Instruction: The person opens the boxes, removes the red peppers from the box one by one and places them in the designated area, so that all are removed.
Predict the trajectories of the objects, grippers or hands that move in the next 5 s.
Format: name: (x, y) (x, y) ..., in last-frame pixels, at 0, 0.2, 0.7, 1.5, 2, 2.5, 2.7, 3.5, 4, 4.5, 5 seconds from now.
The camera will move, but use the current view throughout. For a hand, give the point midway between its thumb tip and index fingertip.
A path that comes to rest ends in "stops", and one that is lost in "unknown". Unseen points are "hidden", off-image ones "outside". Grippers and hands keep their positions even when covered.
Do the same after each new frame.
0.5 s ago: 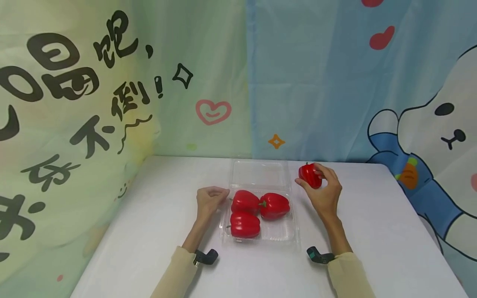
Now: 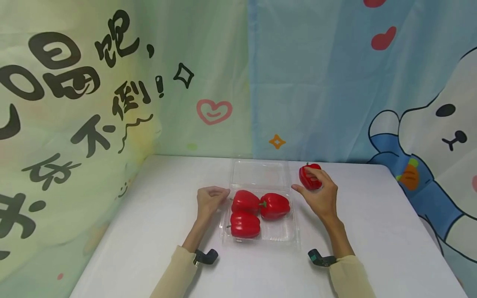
right hand: (307, 176) (304, 178) (298, 183) (288, 194) (285, 197) (282, 199) stops

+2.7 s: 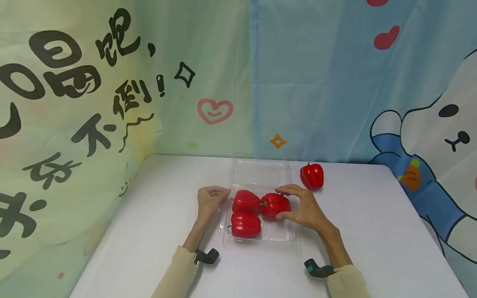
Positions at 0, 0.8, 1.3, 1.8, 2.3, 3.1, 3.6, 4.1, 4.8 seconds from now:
red bell pepper: (276, 205) (275, 205) (277, 204) (277, 202) (278, 200) (280, 199) stops

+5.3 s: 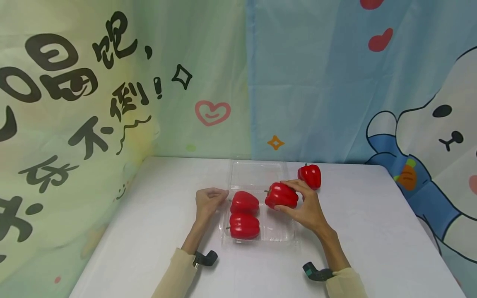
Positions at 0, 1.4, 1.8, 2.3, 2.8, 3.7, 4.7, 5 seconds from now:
red bell pepper: (282, 196) (289, 193) (292, 193) (296, 191) (299, 190) (307, 189) (315, 188) (317, 188)
right hand: (286, 192) (294, 190) (297, 189) (302, 187) (304, 186) (313, 185) (321, 183) (323, 183)

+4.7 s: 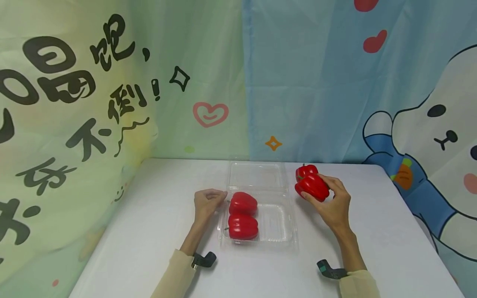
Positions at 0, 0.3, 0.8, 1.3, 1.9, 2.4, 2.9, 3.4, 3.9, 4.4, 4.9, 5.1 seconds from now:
red bell pepper: (312, 188) (315, 188) (320, 187) (324, 185) (328, 184) (336, 181) (338, 181) (338, 182) (336, 182) (334, 180) stops
right hand: (318, 183) (321, 182) (325, 182) (329, 181) (334, 179) (343, 175) (346, 174) (346, 175) (344, 175) stops

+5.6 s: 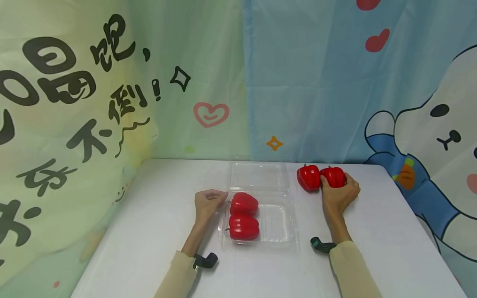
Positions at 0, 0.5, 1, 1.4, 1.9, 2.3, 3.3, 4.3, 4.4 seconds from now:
right hand: (341, 174) (340, 174) (340, 174) (339, 174) (340, 177) (341, 181) (345, 175) (319, 181) (317, 182)

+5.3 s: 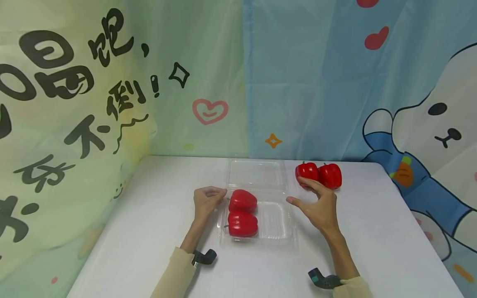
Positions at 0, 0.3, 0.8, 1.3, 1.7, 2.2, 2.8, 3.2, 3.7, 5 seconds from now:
right hand: (302, 186) (292, 190) (278, 198) (266, 207) (260, 211) (254, 216) (252, 218) stops

